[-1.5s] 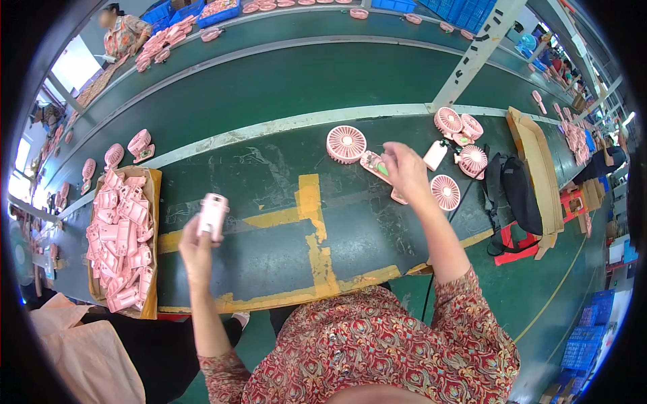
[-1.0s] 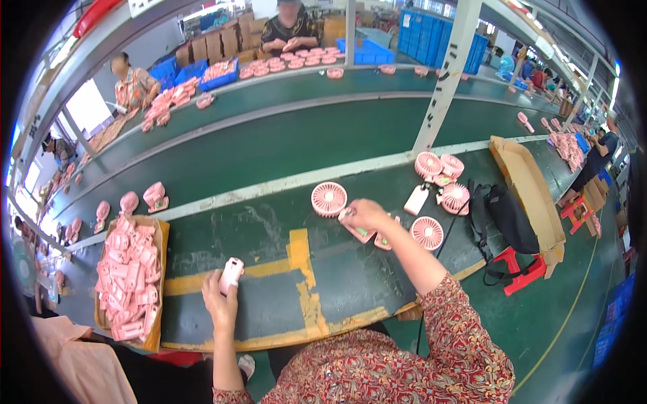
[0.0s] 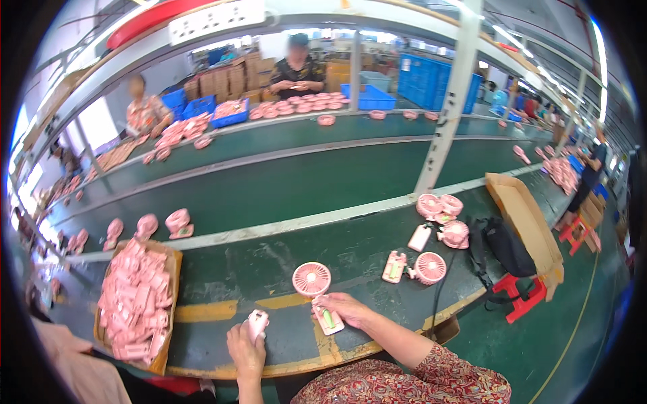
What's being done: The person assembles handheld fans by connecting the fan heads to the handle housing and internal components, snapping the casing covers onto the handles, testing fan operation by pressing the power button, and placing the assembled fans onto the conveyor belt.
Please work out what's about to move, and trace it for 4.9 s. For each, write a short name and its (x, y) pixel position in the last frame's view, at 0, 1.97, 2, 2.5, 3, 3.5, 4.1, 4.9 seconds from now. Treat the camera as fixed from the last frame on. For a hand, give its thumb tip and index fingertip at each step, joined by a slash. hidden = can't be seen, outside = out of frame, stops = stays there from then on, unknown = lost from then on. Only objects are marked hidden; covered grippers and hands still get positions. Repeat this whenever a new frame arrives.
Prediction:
pink handle cover: (257, 324) (258, 329) (258, 329) (258, 329) (258, 329) (259, 326) (294, 315) (311, 315)
right hand: (318, 298)/(314, 303) (323, 295)/(317, 300) (322, 296)/(317, 301) (318, 295)/(312, 299) (317, 302)/(312, 304) (319, 295)/(312, 299) (321, 301)/(308, 299) (321, 312)/(305, 302)

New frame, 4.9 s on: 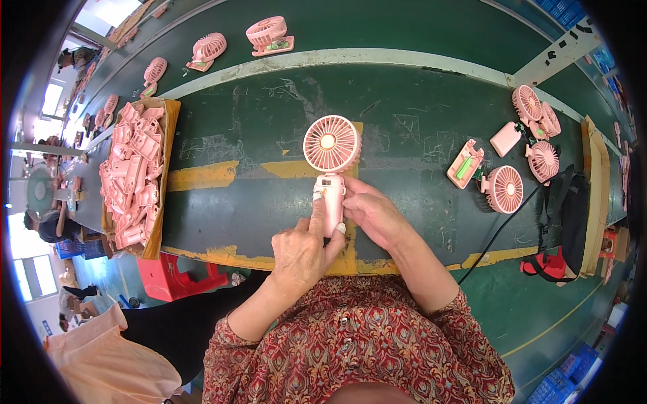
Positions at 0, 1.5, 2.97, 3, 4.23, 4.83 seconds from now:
pink handheld fan: (331, 170) (326, 203) outside outside outside outside
pink handle cover: (329, 204) (323, 228) (374, 34) (381, 30) outside (275, 30)
left hand: (338, 231)/(315, 198) (341, 242)/(331, 233) (230, 209)/(232, 204) (230, 209)/(231, 204) (283, 154)/(280, 144) (298, 64)/(296, 64)
right hand: (344, 201)/(327, 176) (336, 216)/(332, 192) (380, 33)/(382, 33) (384, 26)/(386, 27) (416, 2)/(401, 2) (364, 57)/(365, 44)

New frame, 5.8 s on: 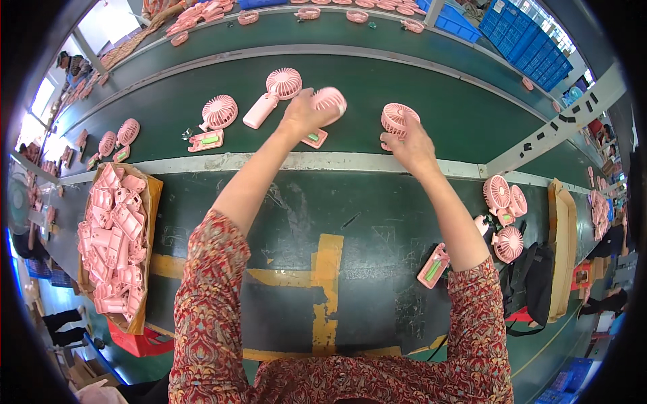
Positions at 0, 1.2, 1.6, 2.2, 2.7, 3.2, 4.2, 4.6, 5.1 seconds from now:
pink handheld fan: (322, 113) (280, 279) (281, 299) (312, 317) (309, 316) (320, 298) stops
folded pink handheld fan: (398, 123) (500, 194) stops
left hand: (334, 112)/(314, 93) (249, 256)/(269, 241) (244, 280)/(266, 255) (290, 312)/(298, 286) (289, 305)/(300, 284) (311, 320)/(301, 303) (307, 310)/(305, 308) stops
right hand: (387, 137)/(409, 113) (324, 298)/(325, 278) (331, 302)/(324, 297) (319, 314)/(310, 308) (317, 320)/(308, 314) (322, 299)/(315, 301) (339, 289)/(319, 298) (336, 293)/(320, 297) (336, 294)/(320, 298)

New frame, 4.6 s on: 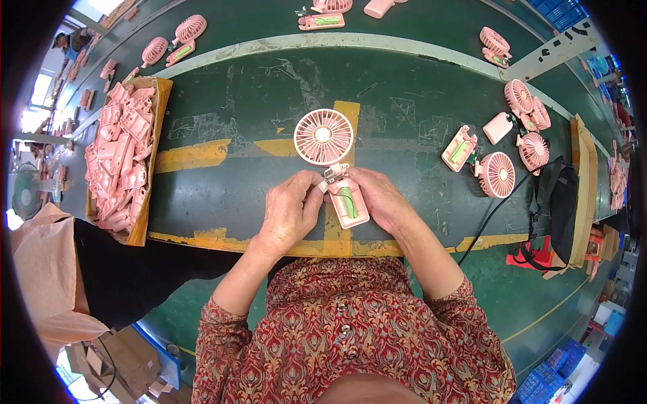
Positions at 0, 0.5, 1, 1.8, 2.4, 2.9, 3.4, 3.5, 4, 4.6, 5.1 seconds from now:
pink handheld fan: (333, 166) (331, 166) (331, 166) (333, 166) (346, 161) (347, 157) (346, 156) (346, 154) (352, 152) (339, 155) (338, 159)
pink handle cover: hidden hidden hidden hidden hidden hidden hidden hidden (166, 101) (232, 158) (287, 188)
left hand: (319, 187)/(316, 184) (322, 186)/(320, 184) (326, 191)/(334, 175) (332, 202)/(339, 180) (230, 135)/(216, 112) (129, 145)/(107, 150) (182, 136)/(164, 118) (196, 136)/(181, 116) (162, 116)/(155, 115) (217, 147)/(211, 147) (276, 209)/(263, 176)
right hand: (349, 165)/(332, 175) (349, 168)/(332, 177) (348, 171)/(332, 177) (341, 188)/(330, 180) (350, 168)/(341, 171) (352, 164)/(342, 166) (351, 162)/(342, 166) (351, 161)/(342, 165) (357, 156)/(347, 155) (342, 162)/(331, 162) (344, 165)/(331, 167)

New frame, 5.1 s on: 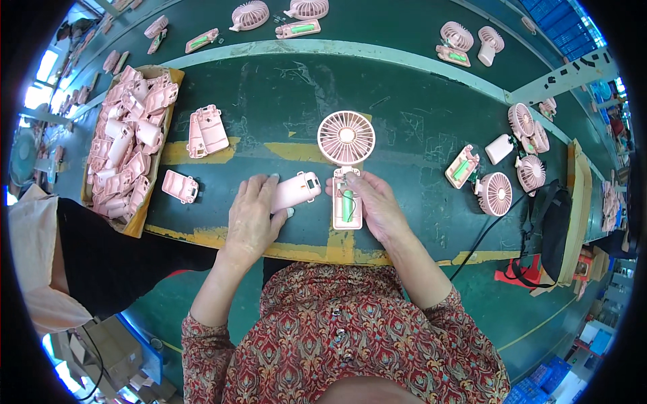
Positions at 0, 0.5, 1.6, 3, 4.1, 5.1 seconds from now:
pink handheld fan: (347, 167) (355, 160) (353, 160) (360, 174) outside (300, 3)
pink handheld fan: (236, 23) (236, 23) (236, 23) (236, 23) (236, 23) (335, 155)
pink handle cover: (294, 191) (333, 195) (349, 193) (348, 207) (260, 9) (290, 14)
left hand: (281, 211)/(271, 177) (323, 224)/(302, 192) (339, 225)/(317, 187) (343, 221)/(334, 213) (283, 33)/(279, 26) (307, 170)/(322, 124)
right hand: (352, 173)/(338, 174) (353, 185)/(336, 171) (347, 207)/(330, 174) (347, 197)/(339, 176) (356, 132)/(349, 131) (337, 206)/(327, 207)

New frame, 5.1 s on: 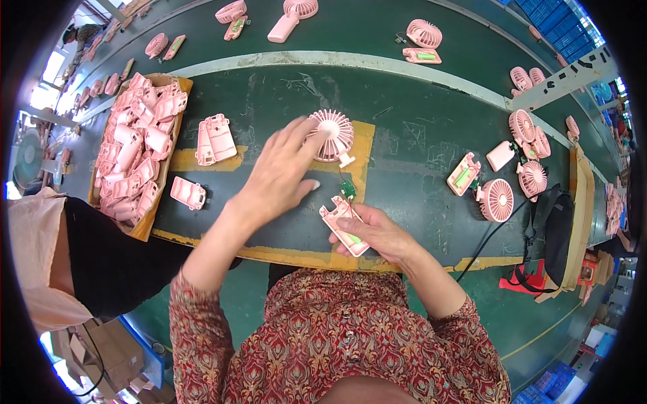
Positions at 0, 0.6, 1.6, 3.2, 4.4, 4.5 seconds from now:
pink handheld fan: (339, 167) (358, 199) (355, 222) (363, 192) stops
left hand: (311, 181)/(325, 137) (312, 209)/(308, 173) (324, 176)/(308, 144) (336, 209)/(335, 206) (335, 222)/(350, 200) (335, 223)/(350, 201)
right hand: (341, 216)/(331, 217) (395, 189)/(401, 179) (352, 224)/(340, 224) (367, 189)/(344, 198) (352, 212)/(341, 203) (351, 213)/(340, 204)

